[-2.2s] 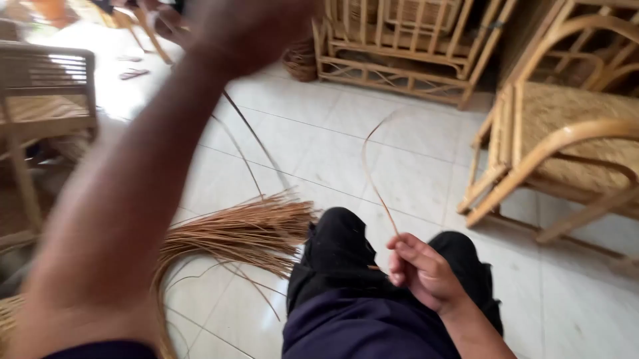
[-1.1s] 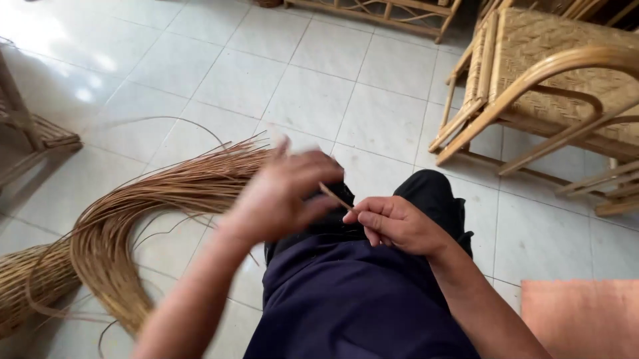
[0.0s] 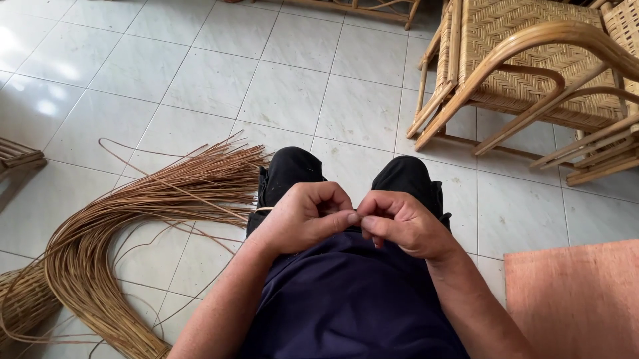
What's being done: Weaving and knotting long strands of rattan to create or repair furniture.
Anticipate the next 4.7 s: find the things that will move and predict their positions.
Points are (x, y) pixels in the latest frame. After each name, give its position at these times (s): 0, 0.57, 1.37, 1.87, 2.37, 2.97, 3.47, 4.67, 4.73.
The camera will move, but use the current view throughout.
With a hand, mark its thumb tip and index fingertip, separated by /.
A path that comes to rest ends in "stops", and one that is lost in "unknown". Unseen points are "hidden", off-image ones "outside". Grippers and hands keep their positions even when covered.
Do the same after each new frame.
left hand: (352, 221)/(348, 221) (361, 223)/(357, 215) (362, 229)/(354, 219) (353, 220)/(350, 222) (350, 218)/(348, 224) (346, 214)/(344, 220) (350, 218)/(343, 219) (341, 201)/(342, 210) (345, 204)/(342, 211)
right hand: (365, 223)/(360, 226) (373, 219)/(365, 222) (367, 226)/(358, 229) (359, 221)/(351, 225) (355, 222)/(348, 225) (352, 219)/(346, 222) (355, 222)/(351, 224) (370, 207)/(365, 208) (370, 208)/(364, 209)

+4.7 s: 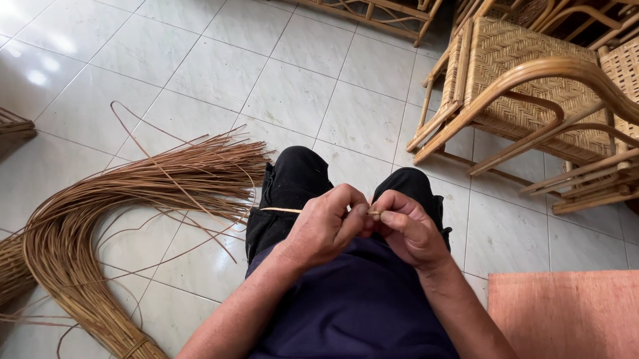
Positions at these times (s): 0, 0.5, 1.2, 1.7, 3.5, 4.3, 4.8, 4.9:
long thin rattan strand: (275, 208) (277, 208) (276, 207) (274, 211) (295, 191) (271, 200) (269, 204) (268, 211)
left hand: (364, 206)/(360, 213) (374, 208)/(364, 215) (379, 209)/(361, 215) (359, 201)/(352, 214) (212, 178)/(219, 177) (362, 206)/(349, 212) (357, 208)/(347, 218) (355, 208)/(345, 217)
right hand: (383, 214)/(377, 214) (378, 211)/(376, 228) (375, 210)/(377, 224) (386, 211)/(386, 222) (402, 230)/(388, 233) (360, 215)/(356, 221) (367, 220)/(364, 226) (369, 220)/(366, 227)

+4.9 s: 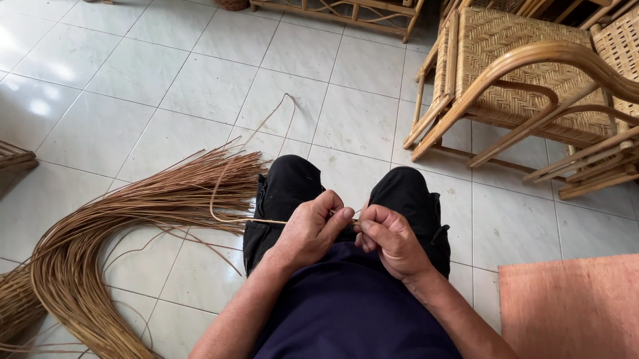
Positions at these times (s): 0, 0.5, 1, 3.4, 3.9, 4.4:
long thin rattan strand: (262, 220) (263, 213) (267, 215) (516, 132) (509, 182) (315, 208)
left hand: (347, 210)/(338, 220) (348, 211)/(338, 214) (370, 221)/(354, 234) unknown
right hand: (363, 221)/(361, 228) (369, 227)/(360, 231) (369, 230)/(371, 232) (532, 187)/(520, 186) (477, 190)/(468, 188) (341, 213)/(345, 211)

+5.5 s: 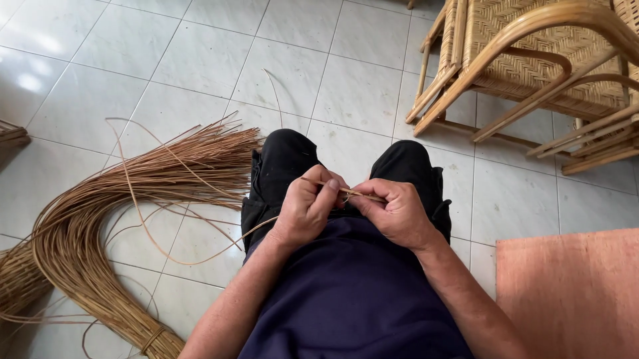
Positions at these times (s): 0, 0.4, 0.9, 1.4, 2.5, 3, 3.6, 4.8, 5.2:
long thin rattan strand: (255, 228) (257, 223) (247, 227) (255, 218) (250, 231) (252, 215) (262, 225) (262, 165) (263, 172)
left hand: (336, 181)/(339, 194) (349, 194)/(340, 207) (329, 186)/(325, 208) (360, 203)/(344, 205) (325, 183)/(333, 195) (339, 187)/(332, 189) (376, 195)/(362, 195) (348, 213)/(339, 182) (358, 201)/(348, 209)
right hand: (352, 200)/(350, 198) (353, 208)/(351, 204) (368, 208)/(365, 202) (359, 209)/(358, 206) (380, 212)/(375, 207) (369, 201)/(367, 201) (378, 200)/(374, 201) (364, 202)/(370, 202) (355, 209)/(356, 207)

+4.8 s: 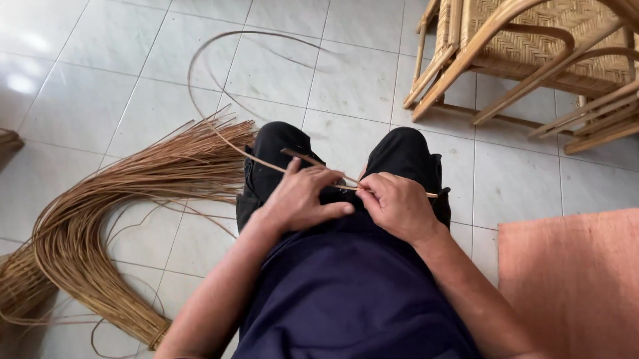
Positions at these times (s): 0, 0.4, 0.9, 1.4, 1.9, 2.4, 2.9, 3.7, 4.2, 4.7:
long thin rattan strand: (255, 160) (256, 167) (255, 171) (245, 180) (247, 176) (248, 175) (242, 170) (312, 197) (345, 80) (275, 189)
left hand: (344, 205)/(335, 174) (354, 193)/(344, 201) (342, 197)/(335, 206) (324, 193)/(316, 201) (348, 190)/(333, 190) (346, 187)/(337, 201) (326, 176)/(317, 187) (281, 204)/(279, 197) (126, 26)/(133, 27) (238, 177)/(227, 141)
right hand: (360, 193)/(366, 193) (351, 200)/(352, 199) (350, 209)/(346, 204) (363, 210)/(360, 205) (365, 198)/(363, 203) (354, 202)/(350, 203) (366, 205)/(360, 204) (468, 172)/(461, 174) (474, 162)/(464, 164) (358, 183)/(360, 185)

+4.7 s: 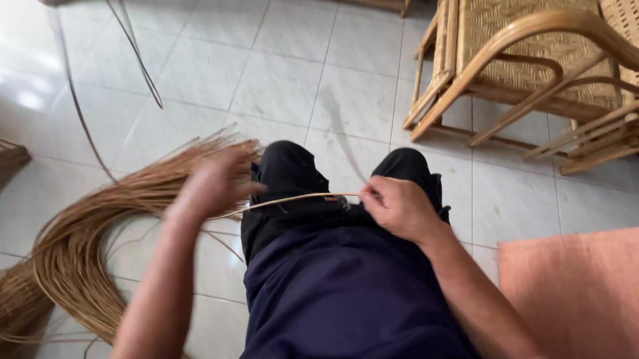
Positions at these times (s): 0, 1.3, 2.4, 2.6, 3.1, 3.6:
long thin rattan strand: (285, 199) (253, 223) (251, 211) (252, 193) (265, 186) (322, 212)
left hand: (248, 186)/(239, 152) (332, 201)/(333, 210) (343, 195)/(343, 206) (351, 192)/(341, 201) (354, 191)/(359, 163) (303, 218)/(306, 204)
right hand: (365, 197)/(368, 199) (352, 215)/(351, 210) (362, 215)/(361, 210) (364, 211)/(361, 199) (413, 179)/(412, 176) (394, 205)/(392, 206)

